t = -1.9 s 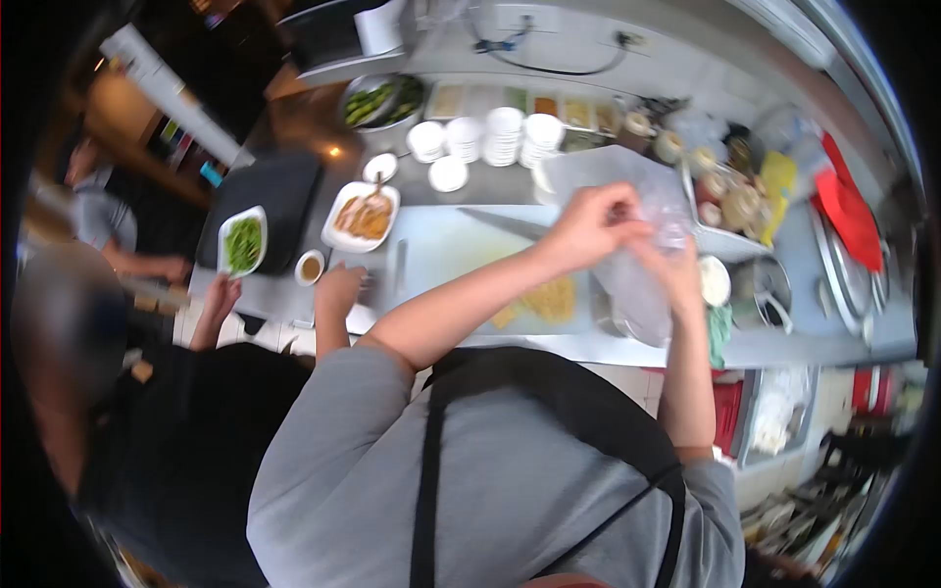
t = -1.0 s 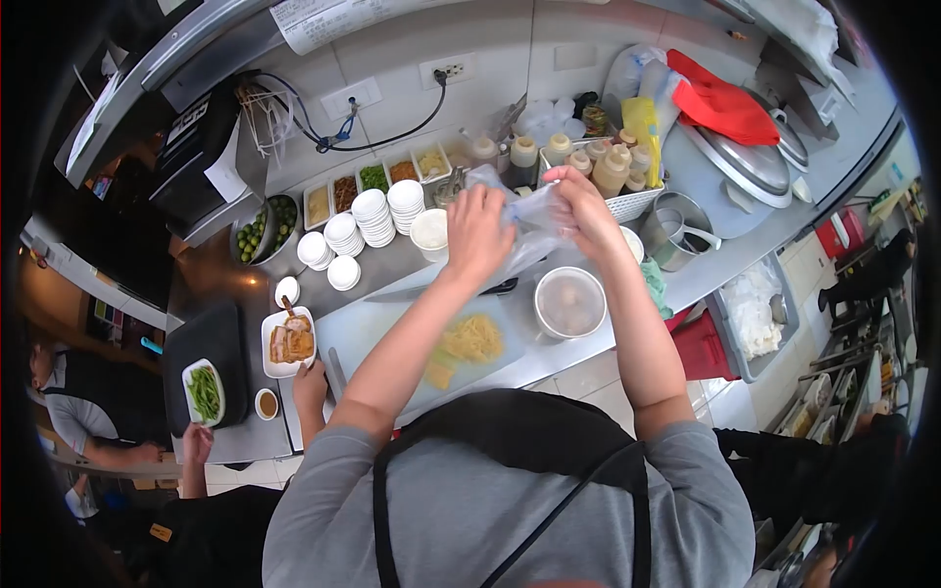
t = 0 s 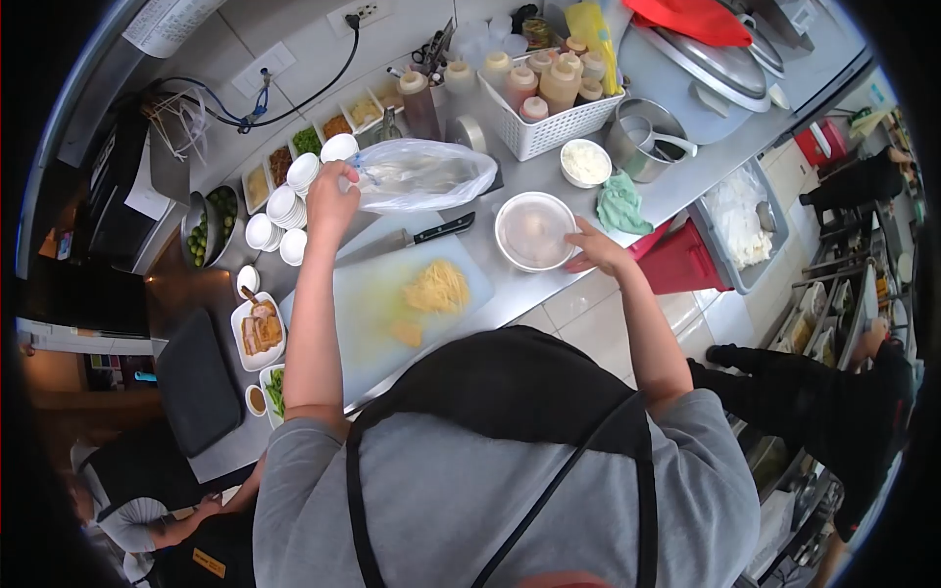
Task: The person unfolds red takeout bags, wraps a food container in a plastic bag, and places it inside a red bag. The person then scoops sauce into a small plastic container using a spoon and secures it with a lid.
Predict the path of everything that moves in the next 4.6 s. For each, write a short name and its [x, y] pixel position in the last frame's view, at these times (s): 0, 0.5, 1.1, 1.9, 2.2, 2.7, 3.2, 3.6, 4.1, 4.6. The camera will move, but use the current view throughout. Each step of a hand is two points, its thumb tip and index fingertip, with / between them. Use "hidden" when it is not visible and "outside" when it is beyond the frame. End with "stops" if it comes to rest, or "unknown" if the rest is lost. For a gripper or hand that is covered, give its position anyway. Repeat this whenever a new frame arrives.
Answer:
clear plastic bag: [419, 175] [532, 238] [519, 270] [527, 226] [523, 237] [524, 244] [527, 230] [502, 237] [512, 220] [532, 224]
white lidded food container: [535, 231] [660, 216] [529, 238] [521, 243] stops
left hand: [352, 189]/[351, 177] [490, 232]/[497, 203] [495, 264]/[502, 212] [511, 197]/[512, 185] [482, 234]/[478, 226] [502, 233]/[495, 224] [472, 219]/[467, 213] [445, 238]/[451, 201] [529, 224]/[526, 209] [537, 245]/[531, 202]
right hand: [569, 237]/[569, 218] [687, 242]/[682, 213] [565, 242]/[558, 224] [559, 191]/[560, 189] [569, 226]/[575, 227] [565, 235]/[572, 227] [620, 209]/[622, 200] [533, 235]/[528, 229] [544, 243]/[548, 217] [508, 225]/[512, 211]

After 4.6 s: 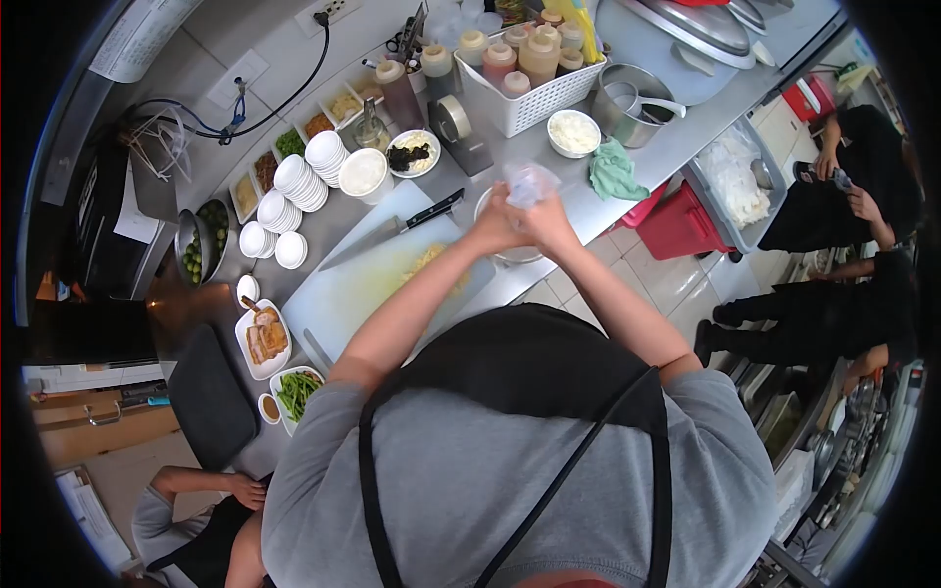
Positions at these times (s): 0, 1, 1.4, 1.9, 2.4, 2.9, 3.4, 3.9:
clear plastic bag: [525, 198] [527, 222] [529, 219] [522, 225] [519, 220] stops
left hand: [532, 219]/[521, 176] [536, 221]/[550, 211] [534, 208]/[542, 204] [548, 234]/[535, 228] [530, 238]/[531, 237] [531, 243]/[532, 235] [520, 211]/[520, 209] [517, 204]/[516, 194]
right hand: [500, 202]/[503, 188] [566, 221]/[564, 222] [559, 208]/[547, 218] [575, 254]/[587, 254] [558, 238]/[557, 247] [512, 220]/[505, 207] [534, 219]/[532, 217] [523, 212]/[530, 211]

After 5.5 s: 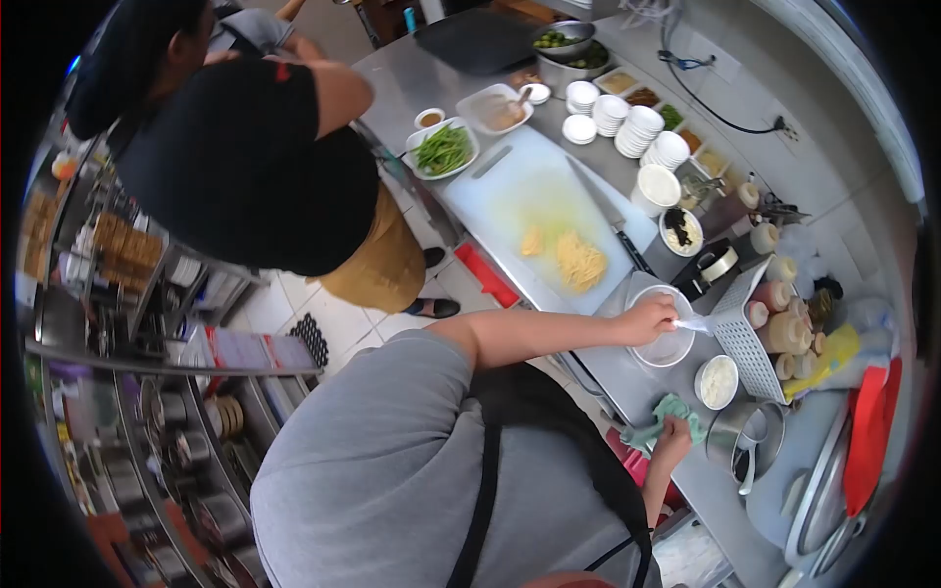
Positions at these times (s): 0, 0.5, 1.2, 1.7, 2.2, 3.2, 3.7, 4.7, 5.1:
red takeout bag: hidden hidden [495, 286] [474, 285] [448, 369] [757, 298] [730, 332] [748, 327] [785, 361]
left hand: [672, 330]/[673, 323] [490, 350]/[490, 340] [423, 455]/[421, 456] [432, 422]/[431, 421] [454, 352]/[450, 339] [748, 167]/[751, 149] [704, 232]/[706, 198] [750, 235]/[778, 221] [774, 366]/[799, 381]
right hand: [669, 424]/[671, 416] [525, 364]/[525, 361] [498, 315]/[499, 311] [488, 294]/[487, 291] [458, 346]/[470, 334] [779, 400]/[783, 360] [763, 400]/[768, 384] [816, 405]/[834, 385] [802, 341]/[810, 332]

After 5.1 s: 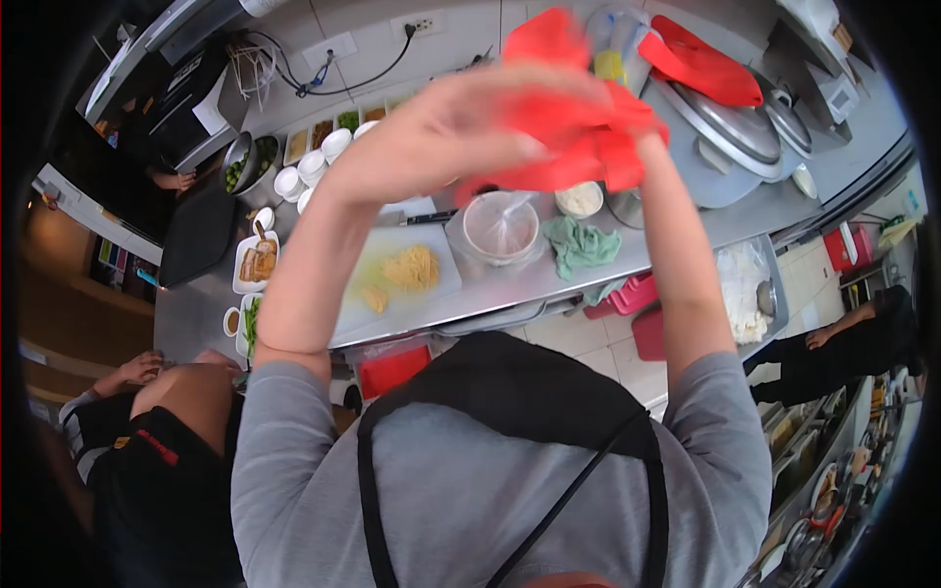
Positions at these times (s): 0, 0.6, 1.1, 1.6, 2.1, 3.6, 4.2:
clear plastic bag: [500, 229] [492, 230] [585, 146] [466, 161] [513, 240] [504, 227] [504, 227]
white lidded food container: [500, 229] [495, 230] [585, 146] [469, 164] [512, 243] [504, 227] [504, 227]
red takeout bag: [573, 125] [356, 138] [443, 209] [540, 261] [522, 241] [504, 240] [504, 240]
left hand: [519, 132]/[544, 113] [291, 67]/[308, 63] [386, 132]/[408, 128] [471, 177]/[471, 163] [471, 224]/[480, 181] [448, 254]/[446, 239] [441, 310]/[434, 299]
right hand: [560, 101]/[559, 92] [504, 221]/[523, 213] [609, 125]/[609, 114] [538, 126]/[540, 115] [521, 238]/[521, 231] [540, 56]/[540, 47] [534, 39]/[528, 21]

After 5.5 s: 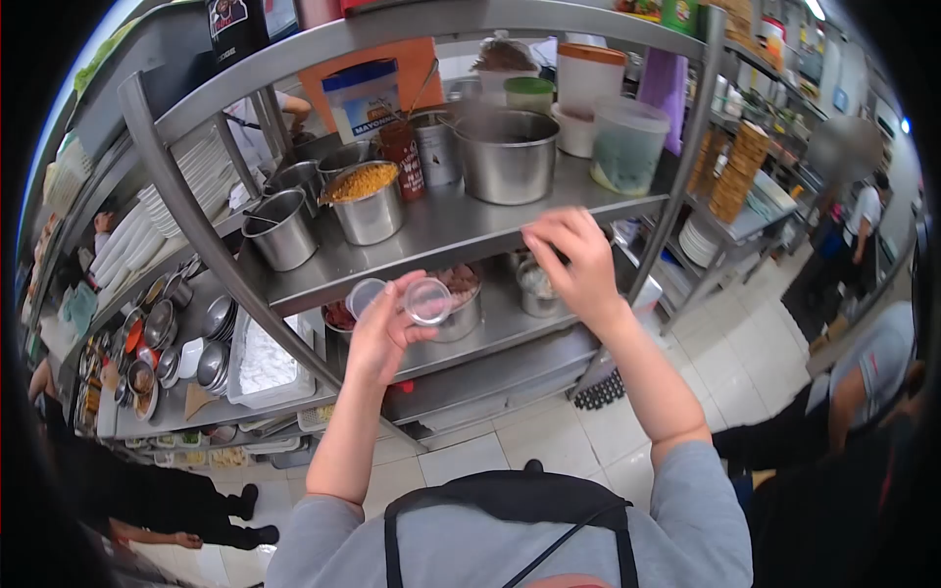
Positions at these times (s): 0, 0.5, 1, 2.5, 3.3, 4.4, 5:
small clear sauce cup: [428, 301] [434, 207] [458, 163] [466, 153] [464, 154] [464, 151] [476, 167]
small clear cup lid: [366, 298] [393, 221] [417, 161] [415, 158] [415, 158] [415, 156] [428, 169]
long metal spoon: hidden [472, 78] [525, 117] [512, 107] [541, 126] [517, 99] [544, 119]
left hand: [388, 285]/[418, 276] [406, 193]/[423, 192] [438, 151]/[449, 156] [437, 146]/[451, 151] [436, 147]/[450, 152] [438, 146]/[450, 150] [450, 160]/[468, 160]
right hand: [531, 243]/[532, 229] [472, 87]/[473, 85] [531, 98]/[523, 109] [552, 69]/[539, 73] [556, 101]/[546, 105] [561, 64]/[548, 67] [572, 96]/[567, 93]

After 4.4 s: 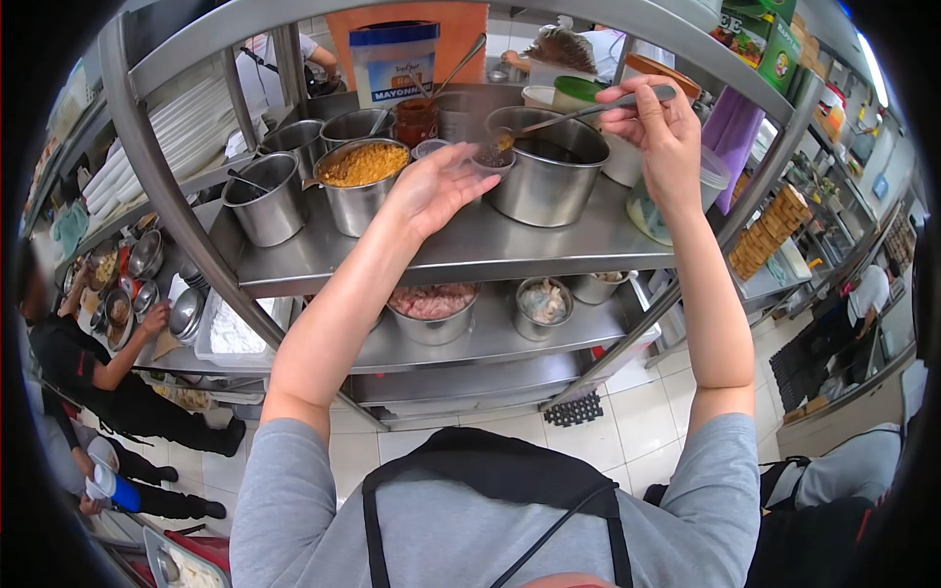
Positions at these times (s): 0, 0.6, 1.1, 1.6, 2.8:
small clear sauce cup: [493, 157] [502, 182] [656, 382] [682, 489] [484, 550]
small clear cup lid: [431, 151] [443, 172] [620, 344] [679, 442] [487, 552]
long metal spoon: [576, 115] [598, 142] hidden hidden hidden
left hand: [462, 144]/[476, 153] [473, 167]/[495, 170] [637, 358]/[647, 358] [680, 445]/[672, 466] [489, 552]/[491, 556]
right hand: [646, 88]/[627, 85] [640, 124]/[634, 117] [643, 399]/[671, 350] [665, 485]/[703, 482] [491, 557]/[482, 557]

